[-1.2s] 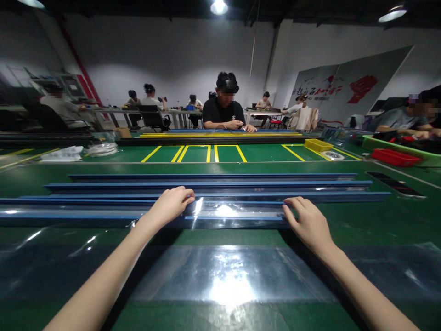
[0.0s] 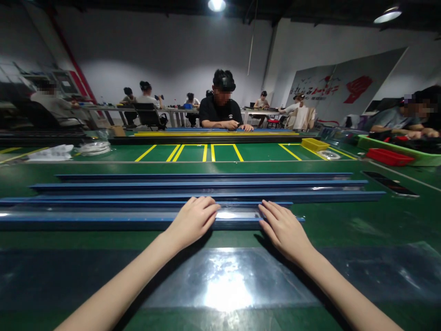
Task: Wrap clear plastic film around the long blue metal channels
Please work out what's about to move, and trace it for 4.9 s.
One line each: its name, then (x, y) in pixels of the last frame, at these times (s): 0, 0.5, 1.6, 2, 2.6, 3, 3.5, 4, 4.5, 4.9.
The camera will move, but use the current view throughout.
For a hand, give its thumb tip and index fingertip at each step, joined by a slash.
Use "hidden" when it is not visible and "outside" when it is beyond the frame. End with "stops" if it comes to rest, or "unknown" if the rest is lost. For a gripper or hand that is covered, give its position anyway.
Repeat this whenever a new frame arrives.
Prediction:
left hand: (217, 214)/(221, 210) (228, 229)/(225, 216) (229, 230)/(226, 220) (232, 235)/(235, 218) (230, 233)/(233, 219) (228, 230)/(230, 217) (229, 235)/(237, 220) (223, 227)/(227, 215) (226, 232)/(232, 217) (227, 235)/(237, 221)
right hand: (261, 222)/(258, 208) (281, 209)/(278, 206) (282, 207)/(283, 209) (275, 212)/(276, 215) (277, 212)/(276, 211) (279, 209)/(280, 216) (259, 232)/(249, 215) (278, 211)/(275, 213) (268, 220)/(262, 212) (300, 199)/(296, 204)

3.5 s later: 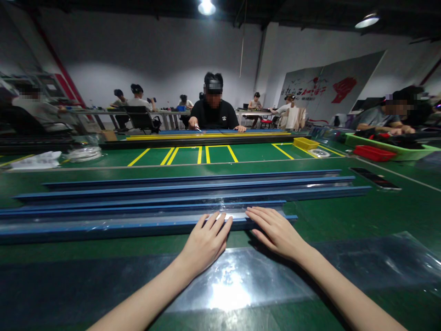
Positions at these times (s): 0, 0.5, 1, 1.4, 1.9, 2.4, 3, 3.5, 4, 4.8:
long blue metal channel: (147, 222) (147, 222) (147, 222) (149, 222) (152, 223) (154, 223) (155, 224) (162, 222) stops
clear plastic film sheet: (183, 214) (182, 213) (181, 215) (180, 215) (177, 216) stops
left hand: (225, 236)/(233, 220) (219, 229)/(223, 217) (222, 233)/(228, 218) (223, 236)/(233, 221) (222, 236)/(233, 222) (222, 236)/(233, 223) (227, 234)/(234, 222) (246, 227)/(242, 217) stops
right hand: (254, 231)/(244, 215) (272, 210)/(270, 212) (262, 219)/(257, 212) (293, 197)/(290, 202) (290, 194)/(281, 201) (288, 195)/(283, 201) (287, 193)/(293, 209) (288, 199)/(293, 214) (286, 205)/(290, 213) (286, 209)/(291, 214)

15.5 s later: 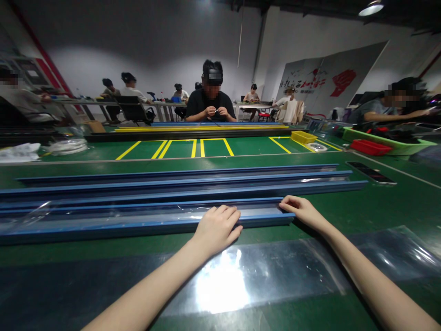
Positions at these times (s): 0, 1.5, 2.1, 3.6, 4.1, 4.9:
long blue metal channel: (147, 221) (132, 220) (130, 220) (125, 222) (129, 219) (127, 224)
clear plastic film sheet: (160, 216) (146, 215) (145, 216) (142, 216) (144, 214) (142, 219)
left hand: (241, 227)/(240, 217) (240, 223)/(237, 214) (240, 224)/(230, 220) (202, 228)/(191, 222) (202, 226)/(190, 226) (202, 229)/(192, 226)
right hand: (280, 205)/(282, 209) (250, 202)/(256, 213) (244, 206)/(252, 215) (242, 204)/(248, 215) (244, 205)/(248, 215) (244, 209)/(251, 219)

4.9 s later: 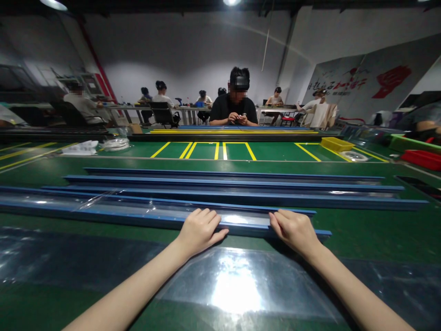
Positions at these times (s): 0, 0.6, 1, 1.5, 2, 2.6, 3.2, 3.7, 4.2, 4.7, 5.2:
long blue metal channel: (163, 214) (176, 209) (179, 209) stops
clear plastic film sheet: (175, 211) (183, 204) (186, 205) stops
left hand: (227, 229)/(217, 225) (222, 219)/(219, 210) (223, 219)/(219, 210) (222, 219)/(215, 216) (223, 219)/(215, 218) (223, 219)/(212, 219) (223, 221)/(215, 216) (222, 220)/(220, 211) stops
right hand: (270, 215)/(277, 226) (302, 207)/(308, 218) (300, 205)/(307, 218) (281, 213)/(283, 220) (277, 217)/(274, 213) (275, 220)/(273, 214) (275, 219)/(274, 215) (275, 219)/(272, 214) (275, 220)/(272, 214) (274, 220)/(273, 219) (283, 218)/(283, 223)

